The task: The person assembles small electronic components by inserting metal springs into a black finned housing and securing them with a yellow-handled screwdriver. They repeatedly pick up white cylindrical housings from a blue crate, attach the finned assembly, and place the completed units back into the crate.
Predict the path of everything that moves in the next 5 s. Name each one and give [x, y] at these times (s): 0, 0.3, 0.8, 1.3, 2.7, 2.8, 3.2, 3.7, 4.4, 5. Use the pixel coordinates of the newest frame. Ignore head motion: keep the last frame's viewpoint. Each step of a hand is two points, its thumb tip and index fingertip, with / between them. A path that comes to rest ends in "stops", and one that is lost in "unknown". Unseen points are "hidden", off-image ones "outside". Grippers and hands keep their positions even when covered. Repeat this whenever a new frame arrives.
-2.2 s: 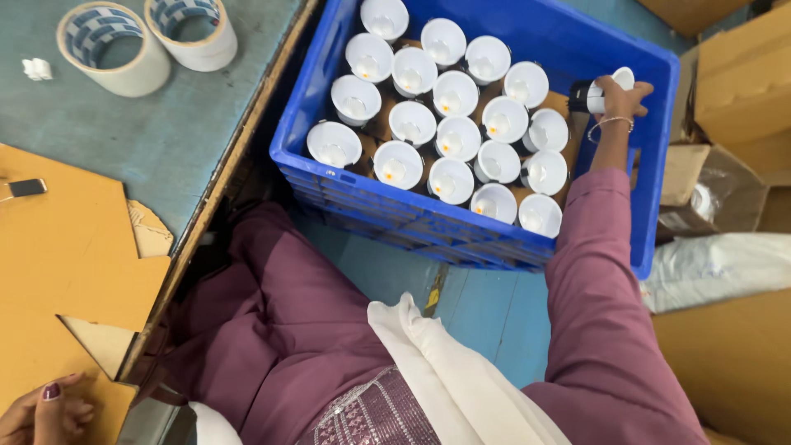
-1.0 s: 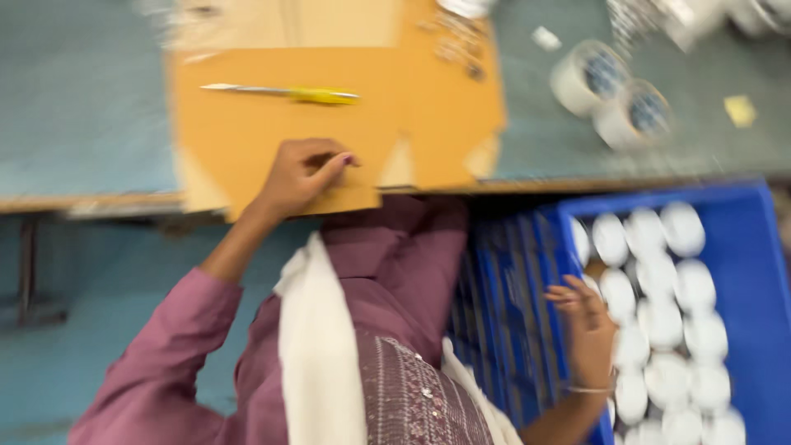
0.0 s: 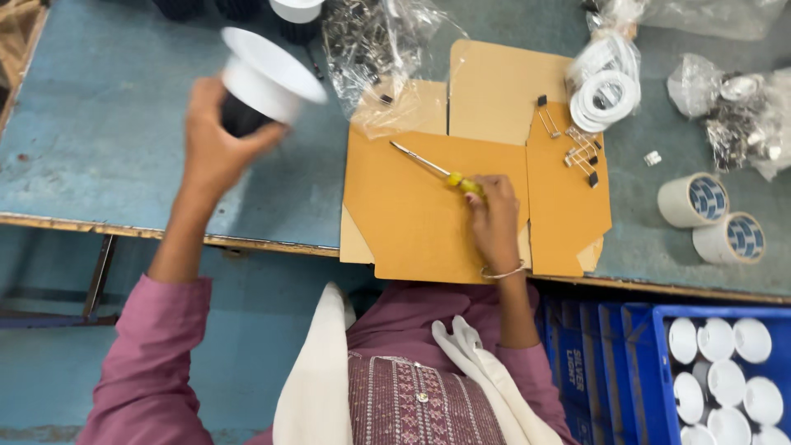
white and black finned light housing: [262, 84] [442, 196] [483, 207] [480, 203] [480, 203] [480, 203] [472, 212] [471, 197] [477, 213] [488, 216]
yellow-handled screwdriver: [450, 177] [544, 161] stops
metal spring clip with black tip: hidden hidden [589, 161] [613, 177] [482, 263] [485, 265] [518, 257] [527, 254] [477, 233] [479, 234]
left hand: [279, 130]/[239, 78] [423, 226]/[428, 164] [487, 225]/[502, 174] [515, 229]/[520, 207] [488, 243]/[484, 245] [499, 242]/[490, 237] [461, 221]/[519, 193] [470, 199]/[501, 193] [460, 231]/[480, 200] [473, 203]/[484, 199]
right hand: [470, 196]/[474, 178] [541, 182]/[552, 170] [589, 174]/[600, 167] [617, 184]/[603, 185] [488, 272]/[479, 265] [487, 275]/[478, 266] [529, 267]/[508, 265] [535, 267]/[516, 264] [485, 243]/[466, 246] [482, 246]/[463, 249]

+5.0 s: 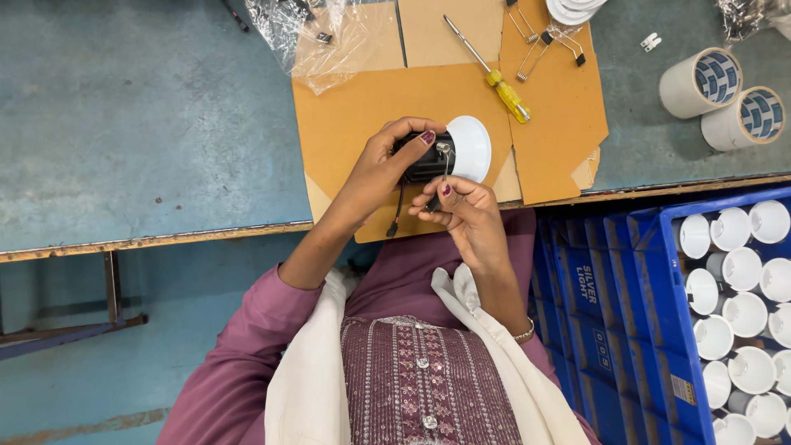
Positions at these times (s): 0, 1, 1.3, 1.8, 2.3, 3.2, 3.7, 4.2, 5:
white and black finned light housing: [445, 151] [451, 159] [456, 157] [461, 156] [461, 159] [469, 146] [448, 144] [442, 148] [438, 154]
yellow-handled screwdriver: [493, 77] [493, 77] [493, 77] [493, 77] [493, 77] [493, 77] [492, 89] [487, 74] [473, 84]
metal spring clip with black tip: [441, 173] [462, 172] [474, 166] [477, 160] [472, 163] [474, 167] [461, 165] [452, 167] [443, 166]
left hand: [426, 139]/[440, 133] [446, 163]/[451, 147] [455, 165]/[462, 145] [456, 163]/[468, 142] [459, 169]/[467, 150] [467, 154]/[498, 73] [485, 113]/[509, 100] [512, 20]/[498, 27] [475, 24]/[464, 84]
right hand: [446, 185]/[428, 192] [466, 185]/[474, 162] [477, 179]/[470, 133] [479, 174]/[469, 133] [485, 164]/[470, 139] [471, 171]/[482, 167] [454, 167]/[465, 179] [446, 170]/[455, 182] [438, 169]/[453, 183]

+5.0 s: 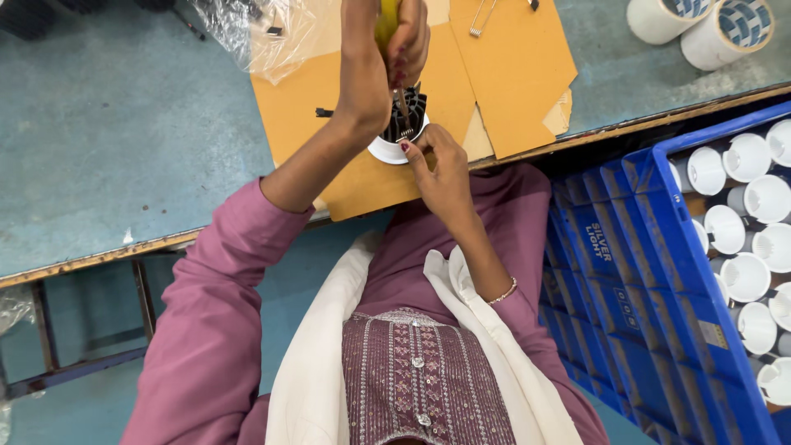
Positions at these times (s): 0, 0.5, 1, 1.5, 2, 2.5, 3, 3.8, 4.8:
white and black finned light housing: [400, 126] [367, 133] [365, 143] [398, 157] [409, 160] [380, 141] [377, 150] [387, 133] [385, 129]
yellow-handled screwdriver: [391, 43] [405, 113] [411, 88] [434, 71] [456, 54] [443, 74] [433, 104] [467, 79] [454, 49]
metal spring clip with black tip: [409, 137] [416, 144] [422, 151] [429, 159] [430, 156] hidden hidden hidden hidden
left hand: outside/[389, 46] [443, 82]/[418, 121] [442, 41]/[423, 111] [463, 14]/[442, 90] outside/[437, 79] [472, 38]/[452, 99] [462, 66]/[445, 122] [486, 44]/[456, 101] [473, 5]/[450, 76]
right hand: [404, 142]/[424, 153] [399, 166]/[404, 147] [402, 170]/[407, 161] [421, 165]/[424, 177] [427, 163]/[430, 166] [414, 179]/[431, 145] [419, 186]/[432, 149] [413, 176]/[432, 151] [425, 165]/[431, 147]

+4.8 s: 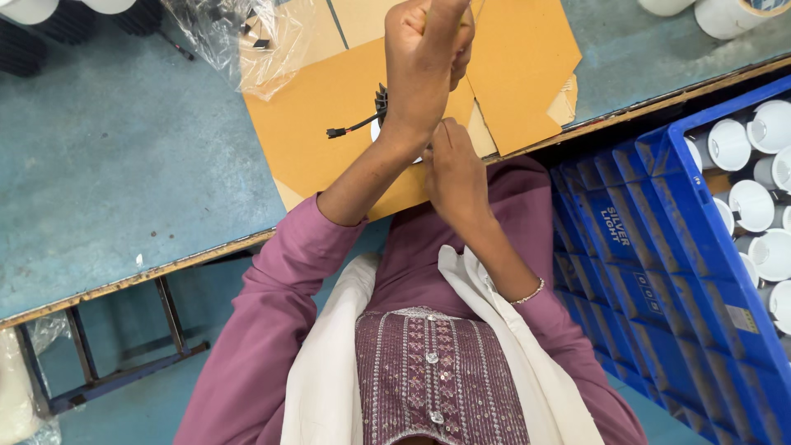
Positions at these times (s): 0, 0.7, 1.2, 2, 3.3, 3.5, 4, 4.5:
white and black finned light housing: [383, 119] [395, 120] [395, 74] [395, 74] [417, 78] [412, 80] [415, 107] [404, 111]
yellow-handled screwdriver: [428, 22] [322, 47] [254, 63] [295, 138] stops
metal spring clip with black tip: outside outside outside [422, 172] [471, 136] [472, 136] [438, 147] [416, 145]
left hand: outside/[441, 56] outside/[430, 44] [277, 24]/[268, 74] [421, 166]/[423, 155] [429, 89]/outside [416, 73]/[460, 60] [414, 127]/[408, 82] [393, 139]/[393, 100]
right hand: [428, 152]/[432, 134] [419, 144]/[436, 116] [445, 56]/[409, 26] [432, 177]/[432, 161] [487, 149]/[468, 159] [486, 147]/[467, 159] [454, 148]/[440, 164] [425, 139]/[414, 158]

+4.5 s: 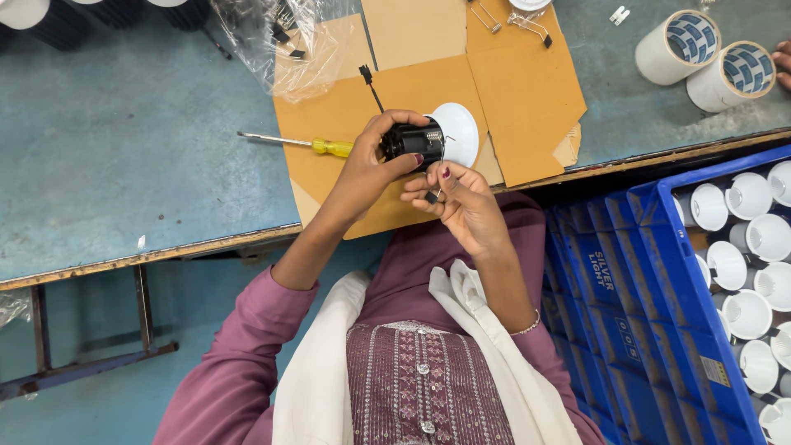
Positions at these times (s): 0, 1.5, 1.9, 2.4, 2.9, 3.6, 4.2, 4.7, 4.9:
white and black finned light housing: [430, 138] [441, 150] [446, 151] [451, 157] [455, 146] [428, 149] [423, 154] [429, 165] [430, 163]
yellow-handled screwdriver: [314, 146] [314, 146] [314, 146] [314, 146] [314, 146] [325, 148] [386, 110] [459, 116] [458, 113]
metal spring clip with black tip: [439, 171] [450, 163] [459, 158] [461, 159] [474, 144] [447, 165] [426, 174] [431, 173] [439, 172]
left hand: [417, 163]/[422, 126] [431, 160]/[433, 147] [437, 162]/[440, 144] [443, 167]/[444, 150] [453, 171]/[461, 113] [344, 162]/[338, 129] [328, 65]/[381, 118] [458, 71]/[439, 133] [464, 63]/[454, 120]
right hand: [446, 166]/[432, 184] [450, 178]/[460, 164] [456, 168]/[451, 131] [465, 162]/[454, 144] [469, 154]/[469, 125] [436, 172]/[449, 178] [412, 179]/[434, 184] [419, 179]/[440, 186] [424, 179]/[443, 188]

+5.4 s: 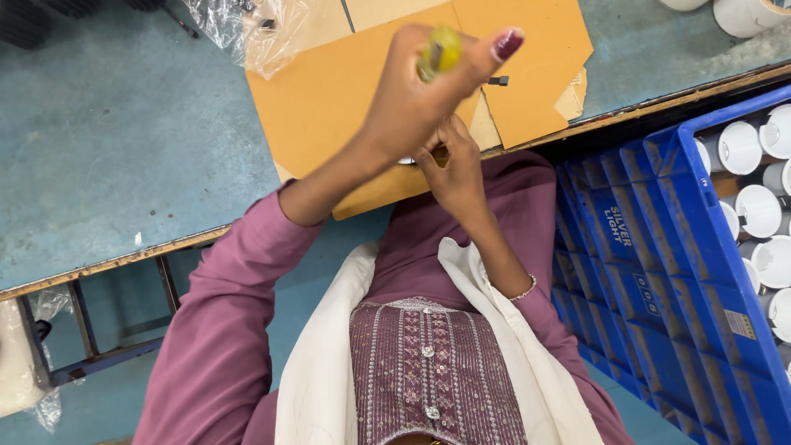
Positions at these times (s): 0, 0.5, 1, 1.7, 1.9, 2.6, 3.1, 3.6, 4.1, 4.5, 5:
white and black finned light housing: [412, 151] [398, 116] [435, 143] [478, 127] [462, 107] [637, 9] outside stops
white and black finned light housing: hidden hidden hidden hidden hidden outside outside [181, 64] [389, 89] [387, 78] [387, 78]
yellow-handled screwdriver: [436, 59] [485, 35] [474, 19] [441, 30] [323, 73] [287, 133] [295, 138] stops
metal spring clip with black tip: [422, 139] [424, 142] [426, 145] [443, 129] hidden hidden hidden hidden hidden hidden hidden
metal spring clip with black tip: outside outside outside outside outside outside outside outside [530, 28] [463, 143] [440, 163]
left hand: [499, 53]/[462, 92] [526, 27]/[501, 54] [519, 14]/[505, 39] [493, 13]/[471, 58] [387, 48]/[350, 83] [327, 132]/[314, 109] outside [191, 99]/[167, 85] [400, 119]/[378, 106] [419, 147]/[418, 86] [406, 139]/[414, 127]
right hand: [415, 149]/[427, 140] [428, 152]/[428, 139] [439, 140]/[438, 157] [397, 137]/[461, 90] [413, 122]/[450, 83] [649, 6]/outside [546, 10]/[535, 11] [506, 4]/outside [521, 36]/[507, 53] [455, 162]/[461, 187] [501, 108]/[405, 163]

